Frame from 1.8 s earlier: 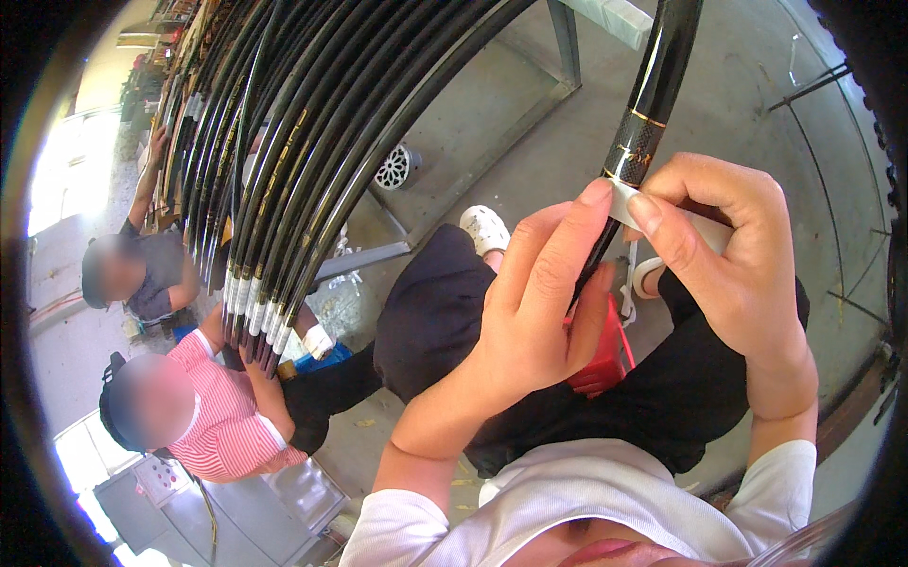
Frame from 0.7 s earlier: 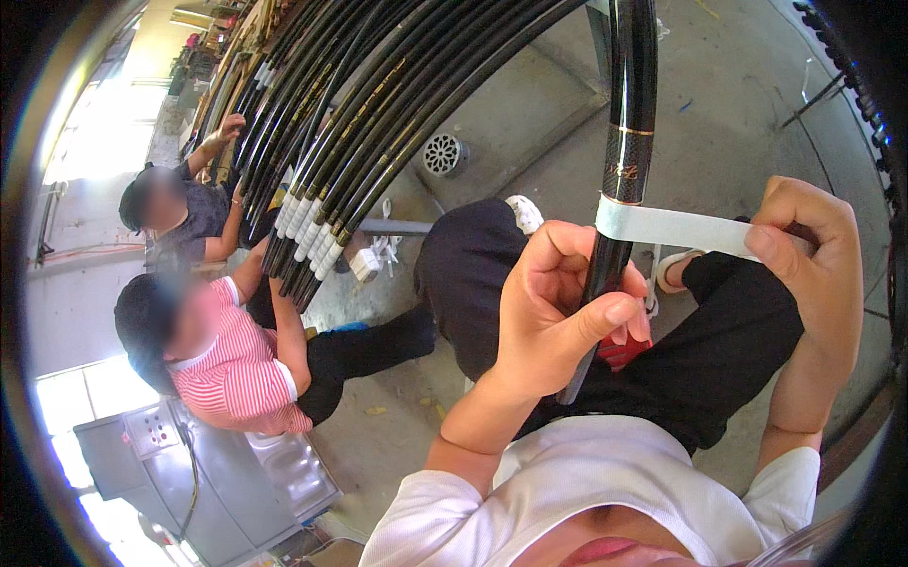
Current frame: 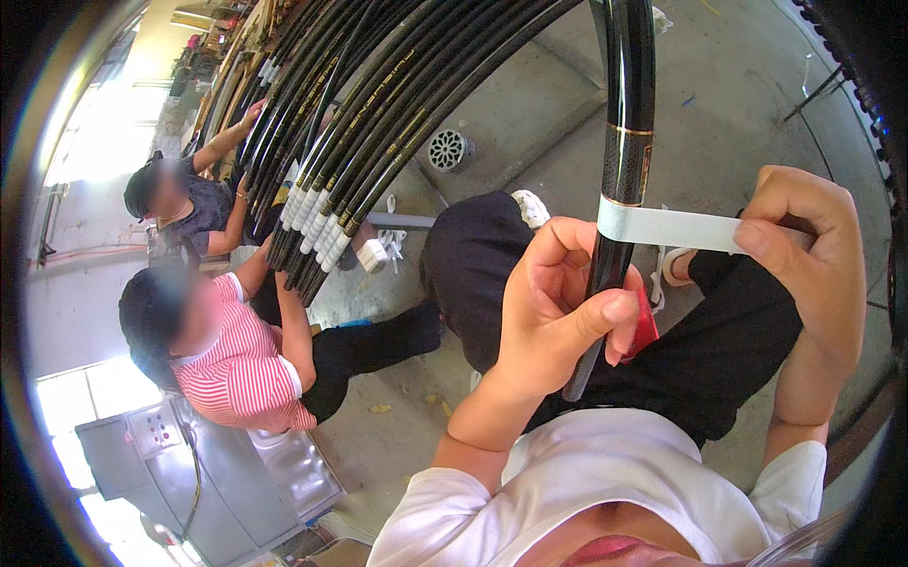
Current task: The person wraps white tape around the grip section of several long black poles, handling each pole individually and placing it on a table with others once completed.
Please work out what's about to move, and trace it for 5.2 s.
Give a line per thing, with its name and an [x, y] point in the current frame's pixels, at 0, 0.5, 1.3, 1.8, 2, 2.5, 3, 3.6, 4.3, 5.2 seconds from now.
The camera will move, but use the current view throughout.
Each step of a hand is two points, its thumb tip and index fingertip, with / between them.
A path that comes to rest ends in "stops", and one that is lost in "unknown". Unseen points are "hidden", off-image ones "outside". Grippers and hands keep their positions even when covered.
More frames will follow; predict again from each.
black pole with gold band: [626, 170] [612, 167] [612, 166] [628, 176] [635, 183] [653, 188] [638, 180] [661, 191] [673, 201] [670, 153]
white tape roll: [787, 238] [771, 250] [717, 264] [709, 260] [708, 264] [731, 260] [710, 280] [697, 269] [614, 229] [618, 205]
left hand: [627, 294]/[605, 244] [616, 298]/[618, 247] [625, 298]/[599, 249] [609, 312]/[627, 257] [608, 315]/[627, 252] [612, 313]/[638, 257] [643, 303]/[600, 245] [641, 327]/[618, 241] [636, 319]/[627, 284] [625, 291]/[621, 256]
right hand: [735, 227]/[761, 249] [715, 241]/[749, 257] [735, 234]/[765, 263] [725, 236]/[752, 262] [720, 246]/[751, 268] [705, 243]/[737, 266] [707, 269]/[746, 283] [686, 250]/[707, 253] [657, 257]/[641, 218] [652, 217]/[649, 211]

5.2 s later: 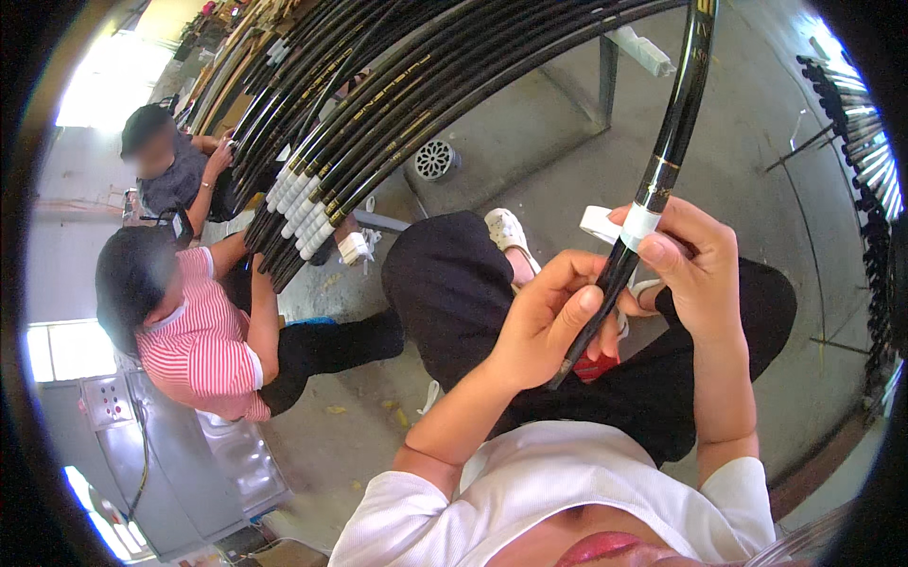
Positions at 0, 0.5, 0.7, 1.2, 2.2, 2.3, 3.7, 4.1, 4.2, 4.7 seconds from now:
black pole with gold band: [657, 184] [690, 171] [713, 185] [689, 172] [639, 174] [618, 163] [604, 172] [629, 179] [617, 178] [655, 192]
white tape roll: [604, 225] [631, 238] [627, 240] [622, 234] [666, 275] [648, 273] [674, 303] [666, 300] [663, 302] [599, 269]
left hand: [602, 305]/[600, 273] [631, 294]/[618, 269] [636, 312]/[636, 295] [625, 309]/[605, 273] [612, 334]/[610, 308] [611, 310]/[598, 286] [610, 318]/[570, 290] [598, 324]/[605, 294] [613, 332]/[586, 282] [589, 322]/[615, 295]
right hand: [635, 238]/[630, 235] [665, 235]/[649, 216] [676, 248]/[651, 225] [651, 248]/[639, 222] [655, 273]/[651, 275] [653, 271]/[660, 279] [686, 301]/[702, 319] [672, 281]/[679, 298] [662, 279]/[672, 294] [631, 273]/[624, 261]

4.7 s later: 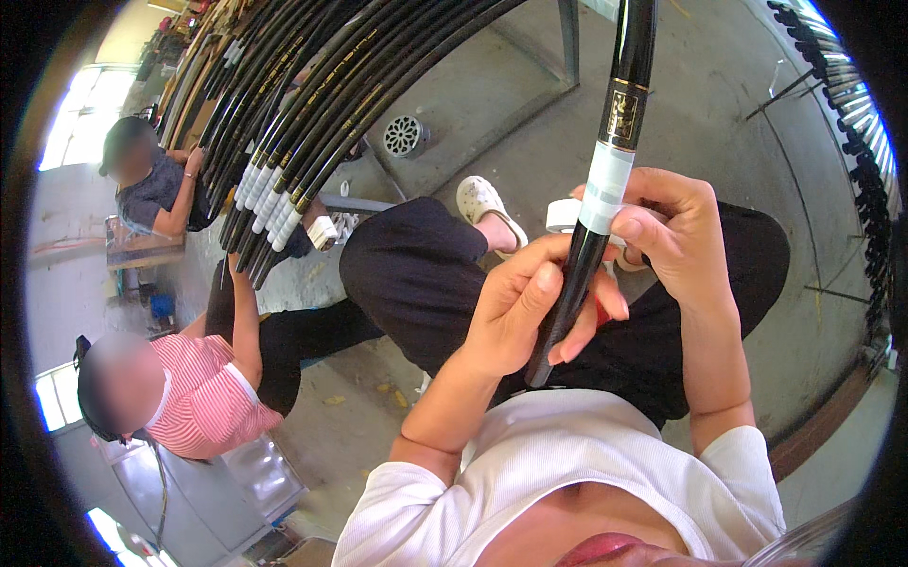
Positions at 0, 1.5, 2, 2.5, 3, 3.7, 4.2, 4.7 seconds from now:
black pole with gold band: [619, 128] [630, 123] [627, 119] [631, 113] [634, 111] [604, 97] [593, 96] [628, 107]
white tape roll: [567, 217] [566, 193] [571, 194] [573, 183] [560, 209] [637, 212] [631, 206] [570, 206]
left hand: [559, 274]/[589, 244] [568, 267]/[586, 254] [581, 270]/[573, 244] [586, 271]/[573, 246] [557, 271]/[593, 250] [566, 262]/[581, 235] [575, 273]/[565, 233] [546, 246]/[630, 263]
right hand: [603, 217]/[595, 206] [605, 210]/[586, 185] [608, 215]/[595, 188] [602, 214]/[586, 185] [601, 229]/[582, 202] [615, 226]/[609, 218] [639, 187]/[621, 182] [635, 181]/[587, 191]

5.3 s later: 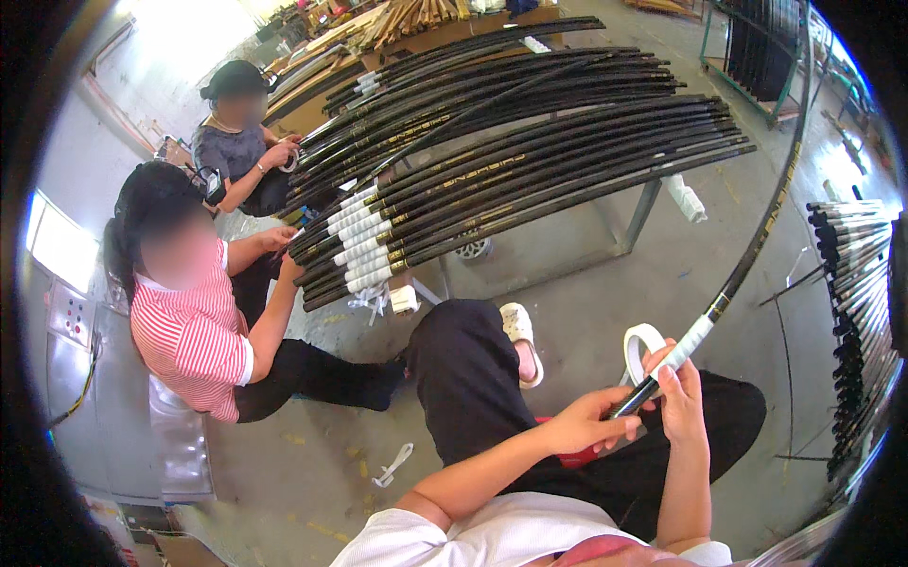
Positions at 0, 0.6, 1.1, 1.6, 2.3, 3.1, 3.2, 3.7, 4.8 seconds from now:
black pole with gold band: [717, 309] [839, 336] [840, 385] hidden hidden hidden hidden hidden hidden
white tape roll: [644, 354] [784, 380] [806, 412] hidden hidden hidden hidden hidden hidden
left hand: [638, 420]/[649, 406] [593, 400]/[597, 379] [477, 305]/[472, 300] [481, 314]/[477, 315] [483, 312]/[478, 312] [483, 311]/[476, 307] [480, 310]/[473, 306] [464, 310]/[461, 305] [435, 288]/[429, 278]
right hand: [666, 366]/[654, 371] [797, 376]/[790, 376] [815, 403]/[813, 398] unknown

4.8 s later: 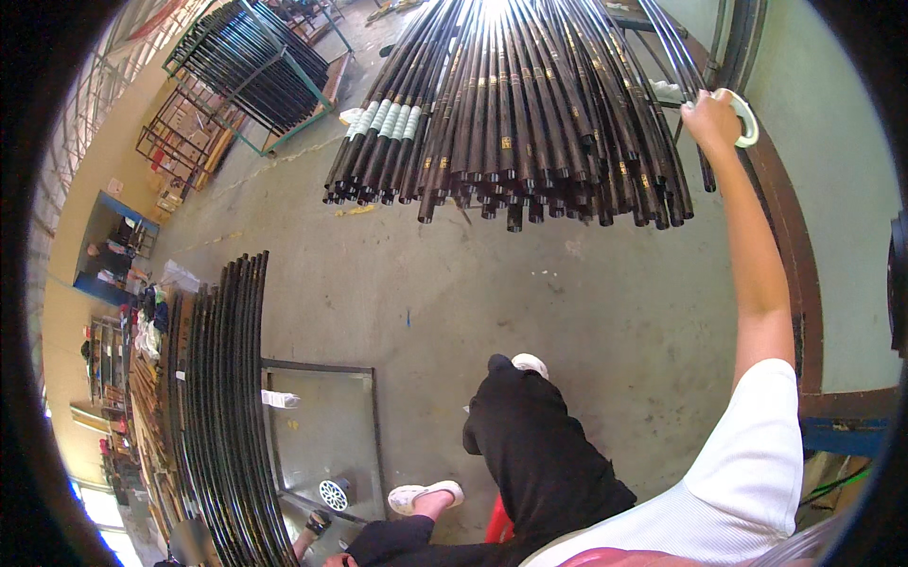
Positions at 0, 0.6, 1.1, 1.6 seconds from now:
black pole with gold band: [687, 82] [686, 108] [686, 108] hidden
white tape roll: [738, 118] [640, 98] [541, 242] [354, 478]
black pole with gold band: hidden [579, 50] [577, 46] [278, 452]
left hand: [347, 559]/[341, 557] [358, 566]/[352, 565] outside [341, 517]/[315, 488]
right hand: [686, 106]/[701, 103] [565, 95]/[592, 85] [563, 96]/[599, 91] [380, 519]/[366, 506]

